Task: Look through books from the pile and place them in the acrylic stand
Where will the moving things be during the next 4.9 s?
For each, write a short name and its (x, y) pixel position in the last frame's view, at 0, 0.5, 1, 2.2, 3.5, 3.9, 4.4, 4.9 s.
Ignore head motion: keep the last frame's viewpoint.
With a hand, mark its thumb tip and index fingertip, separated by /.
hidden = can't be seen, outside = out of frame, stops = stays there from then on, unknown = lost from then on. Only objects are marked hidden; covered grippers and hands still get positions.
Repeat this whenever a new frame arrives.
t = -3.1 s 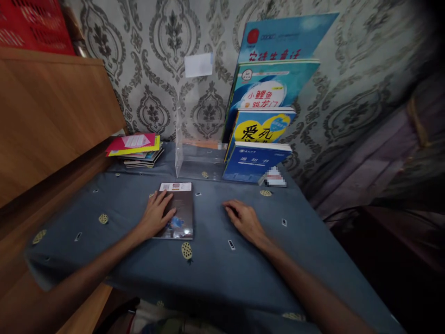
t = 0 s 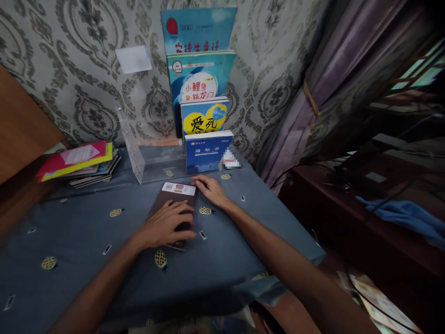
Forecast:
paperback book with blue front and dark brown back cover: (170, 212) (163, 209) (162, 208) (162, 209) (177, 207) stops
left hand: (194, 237)/(190, 229) (188, 205)/(186, 201) (189, 202)/(185, 202) (187, 199)/(184, 202) (194, 237)/(197, 209) (194, 232)/(194, 216) (194, 225)/(193, 218) (193, 224)/(194, 216)
right hand: (195, 182)/(189, 180) (195, 183)/(189, 182) (194, 182)/(191, 185) (191, 186)/(190, 194) (193, 188)/(186, 184) (196, 199)/(188, 196) (194, 202)/(188, 204) (194, 203)/(188, 206)

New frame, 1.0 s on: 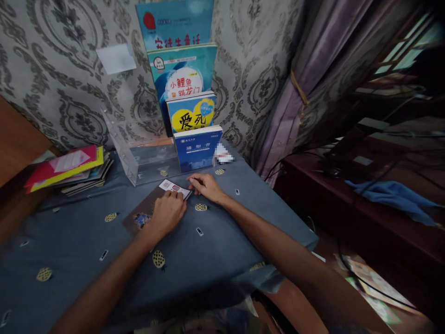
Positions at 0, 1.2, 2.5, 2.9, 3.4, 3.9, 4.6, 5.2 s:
paperback book with blue front and dark brown back cover: (158, 209) (157, 210) (173, 206) stops
left hand: (184, 200)/(181, 201) (182, 198)/(179, 201) (191, 234)/(192, 207) (191, 229)/(190, 214) (190, 223)/(189, 216) (189, 222)/(190, 214) (191, 225)/(191, 215) (155, 193)/(155, 187)
right hand: (188, 180)/(185, 183) (184, 184)/(185, 192) (188, 186)/(181, 182) (191, 197)/(183, 195) (189, 200)/(183, 202) (189, 201)/(183, 204) (187, 203)/(184, 208) (187, 196)/(181, 195)

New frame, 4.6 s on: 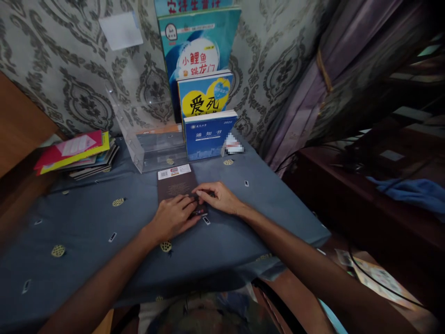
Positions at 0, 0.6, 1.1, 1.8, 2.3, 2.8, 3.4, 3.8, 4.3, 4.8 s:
left hand: (199, 214)/(199, 204) (162, 181)/(162, 175) (163, 180)/(166, 174) (179, 177)/(189, 169) (180, 176)/(193, 170) (181, 175)/(192, 170) (181, 176)/(190, 171) (181, 176)/(190, 169) (187, 184)/(195, 177) (187, 196)/(198, 189)
right hand: (195, 192)/(191, 197) (195, 185)/(189, 184) (190, 180)/(184, 174) (190, 180)/(183, 174) (195, 177)/(186, 173) (194, 178)/(184, 167) (191, 177)/(184, 166) (195, 188)/(186, 180) (200, 185)/(193, 171) (199, 185)/(191, 176)

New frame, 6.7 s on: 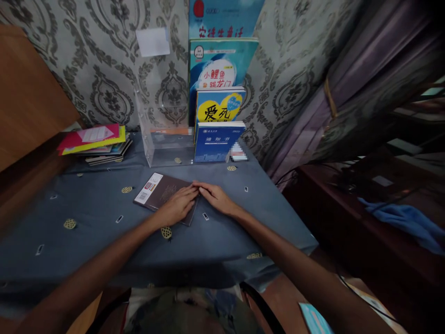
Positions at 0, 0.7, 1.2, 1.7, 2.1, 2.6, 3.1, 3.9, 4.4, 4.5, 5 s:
paperback book with blue front and dark brown back cover: (168, 197) (167, 197) (169, 194) (169, 194) (169, 194) (170, 195) (176, 229) (190, 199) stops
left hand: (194, 202)/(203, 192) (186, 226)/(197, 210) (194, 216)/(201, 203) (194, 217)/(199, 207) (195, 216)/(192, 213) (191, 217)/(190, 194) (188, 272)/(196, 234) (174, 186)/(175, 196) (169, 184)/(167, 177) (167, 186)/(169, 179) (175, 185)/(179, 179)
right hand: (199, 189)/(190, 184) (202, 206)/(191, 197) (200, 194)/(190, 187) (199, 198)/(190, 190) (202, 223)/(189, 210) (200, 224)/(190, 216) (204, 266)/(188, 257) (208, 202)/(206, 193) (201, 179)/(199, 176) (201, 182)/(199, 178) (201, 180)/(196, 175)

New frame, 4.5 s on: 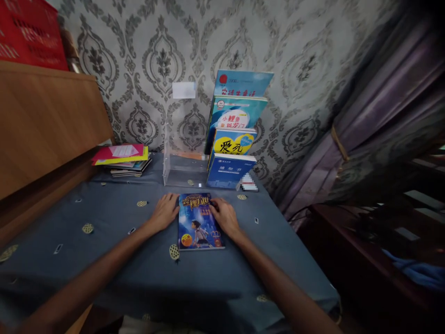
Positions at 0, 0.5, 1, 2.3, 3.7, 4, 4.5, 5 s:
left hand: (178, 206)/(180, 199) (185, 206)/(189, 201) (201, 200)/(210, 197) (205, 202)/(212, 198) (212, 247)/(224, 245) (207, 257)/(220, 248) (217, 266)/(220, 247) (209, 212)/(209, 206)
right hand: (211, 207)/(208, 203) (210, 205)/(206, 199) (214, 205)/(210, 192) (215, 207)/(207, 201) (229, 259)/(216, 253) stops

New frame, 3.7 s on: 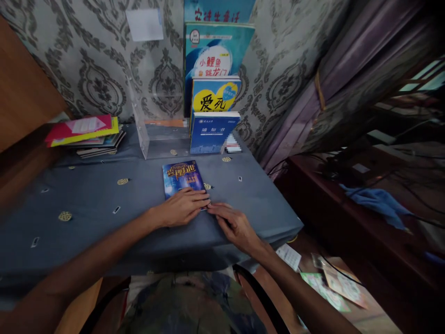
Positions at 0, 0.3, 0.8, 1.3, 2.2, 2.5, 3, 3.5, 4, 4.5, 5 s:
left hand: (201, 209)/(212, 204) (197, 217)/(209, 207) (206, 223)/(209, 207) (195, 178)/(195, 172) (175, 226)/(185, 211) (171, 227)/(181, 211) (173, 225)/(182, 207) (172, 224)/(182, 206) (181, 215)/(184, 203) (191, 172)/(193, 164) (190, 168)/(195, 163)
right hand: (217, 215)/(205, 212) (218, 216)/(205, 214) (218, 217)/(205, 215) (219, 217)/(205, 215) (218, 216)/(205, 214) (172, 233)/(166, 208) (159, 183)/(160, 169) (178, 175)/(186, 163) (187, 188)/(185, 175) (197, 171)/(194, 161) (204, 162)/(198, 156)

